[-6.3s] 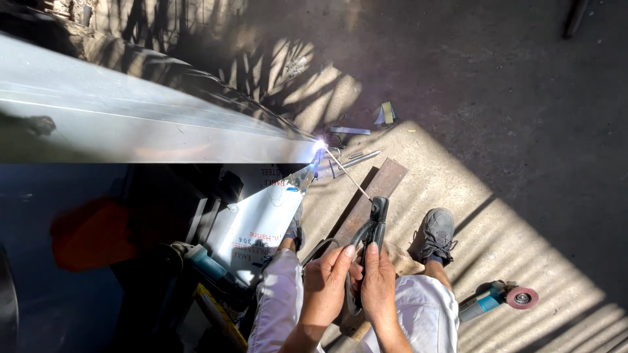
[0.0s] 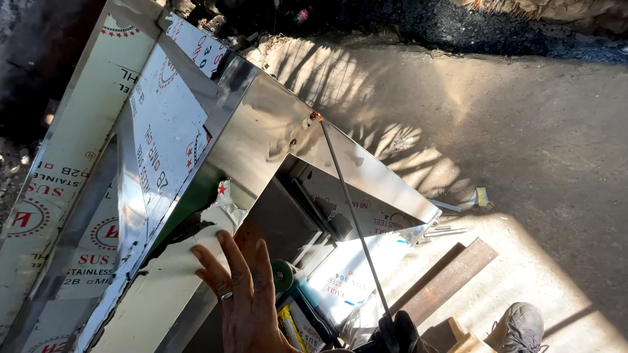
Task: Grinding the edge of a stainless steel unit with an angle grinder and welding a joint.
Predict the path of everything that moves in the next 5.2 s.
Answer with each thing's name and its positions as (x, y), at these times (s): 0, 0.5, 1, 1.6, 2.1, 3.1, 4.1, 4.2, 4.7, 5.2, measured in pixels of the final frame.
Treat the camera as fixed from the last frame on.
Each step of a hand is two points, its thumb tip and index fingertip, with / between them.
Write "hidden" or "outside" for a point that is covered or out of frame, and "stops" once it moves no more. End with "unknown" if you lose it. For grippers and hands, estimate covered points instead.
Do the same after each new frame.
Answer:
black welding electrode holder with rod: hidden hidden (543, 291) (532, 262) (553, 229) stops
teal angle grinder with yellowish disc: (304, 297) (304, 297) (304, 297) (258, 288) (246, 312) (332, 167) (346, 60) (340, 48) (352, 14) outside
left hand: (320, 304)/(258, 241) (340, 320)/(266, 250) outside/(367, 337) outside outside (372, 312)/(348, 268) (364, 233)/(353, 221) (362, 232)/(352, 215) stops

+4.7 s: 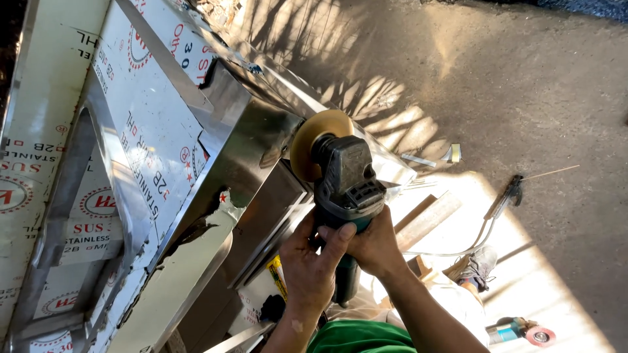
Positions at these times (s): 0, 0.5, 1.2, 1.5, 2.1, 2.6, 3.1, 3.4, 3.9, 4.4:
teal angle grinder with yellowish disc: (345, 203) (348, 201) (351, 193) (354, 192) (351, 190) (348, 189) (360, 212) (350, 209) stops
left hand: (350, 229)/(340, 206) (350, 228)/(344, 208) (357, 216)/(335, 201) (362, 213)/(338, 206) (356, 214)/(336, 203) (353, 214)/(335, 200) (365, 237)/(356, 224) (349, 228)/(346, 220) stops
right hand: (323, 232)/(332, 212) (324, 233)/(332, 214) (320, 211)/(328, 202) (323, 210)/(330, 198) (319, 210)/(328, 196) (317, 210)/(326, 198) (337, 238)/(344, 224) (327, 240)/(336, 223) (327, 240)/(336, 224) (327, 242)/(336, 233)

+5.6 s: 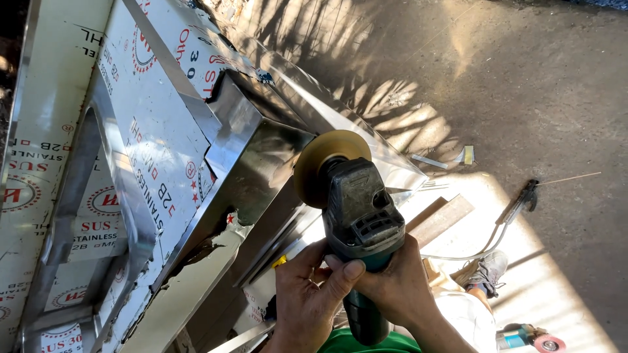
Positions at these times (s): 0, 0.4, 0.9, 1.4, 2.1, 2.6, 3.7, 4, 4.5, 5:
teal angle grinder with yellowish disc: (362, 235) (364, 237) (364, 237) (366, 235) (365, 236) (367, 235) (374, 240) (362, 240) stops
right hand: (336, 268)/(347, 256) (338, 268)/(349, 252) (338, 269)/(349, 254) (340, 266)/(350, 252) (336, 267)/(345, 254) (337, 267)/(348, 255) (383, 267)/(379, 245) (380, 256)/(359, 246) stops

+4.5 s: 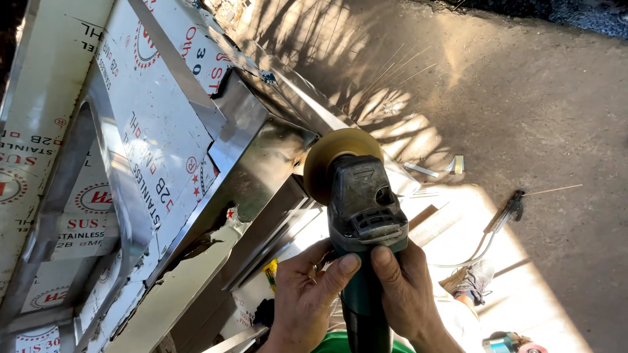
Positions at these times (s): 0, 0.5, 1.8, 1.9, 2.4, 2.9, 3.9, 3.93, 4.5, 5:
teal angle grinder with yellowish disc: (366, 232) (364, 232) (391, 182) (393, 180) (398, 168) (371, 252) stops
left hand: (349, 259)/(358, 241) (347, 258)/(356, 244) (398, 215)/(380, 188) (399, 211)/(380, 188) (397, 208)/(379, 191) (359, 277)/(364, 252) (359, 278)/(358, 252) stops
right hand: (382, 250)/(358, 243) (381, 249)/(359, 241) (444, 139)/(382, 157) (441, 135)/(379, 155) (440, 141)/(379, 161) (388, 272)/(375, 260) (383, 272)/(367, 255) (383, 272)/(366, 255) (384, 276)/(368, 261) (379, 278)/(361, 263)

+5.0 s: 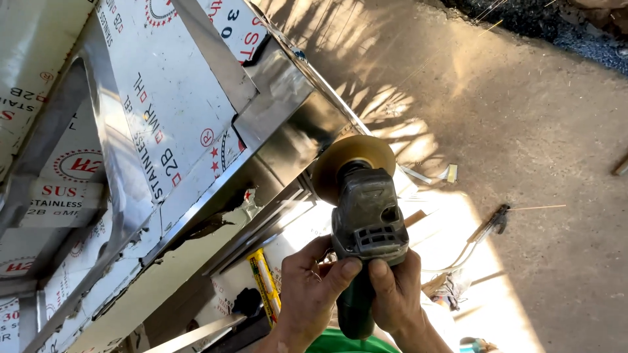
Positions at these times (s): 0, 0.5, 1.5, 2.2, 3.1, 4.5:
left hand: (355, 262)/(355, 242) (352, 262)/(352, 240) (345, 260)/(352, 240) (346, 260)/(355, 242) (341, 257)/(358, 247) (352, 257)/(363, 247)
right hand: (379, 264)/(355, 251) (379, 262)/(356, 252) (377, 264)/(358, 252) (379, 263)/(361, 253) (367, 253)/(364, 241) (377, 255)/(366, 240)

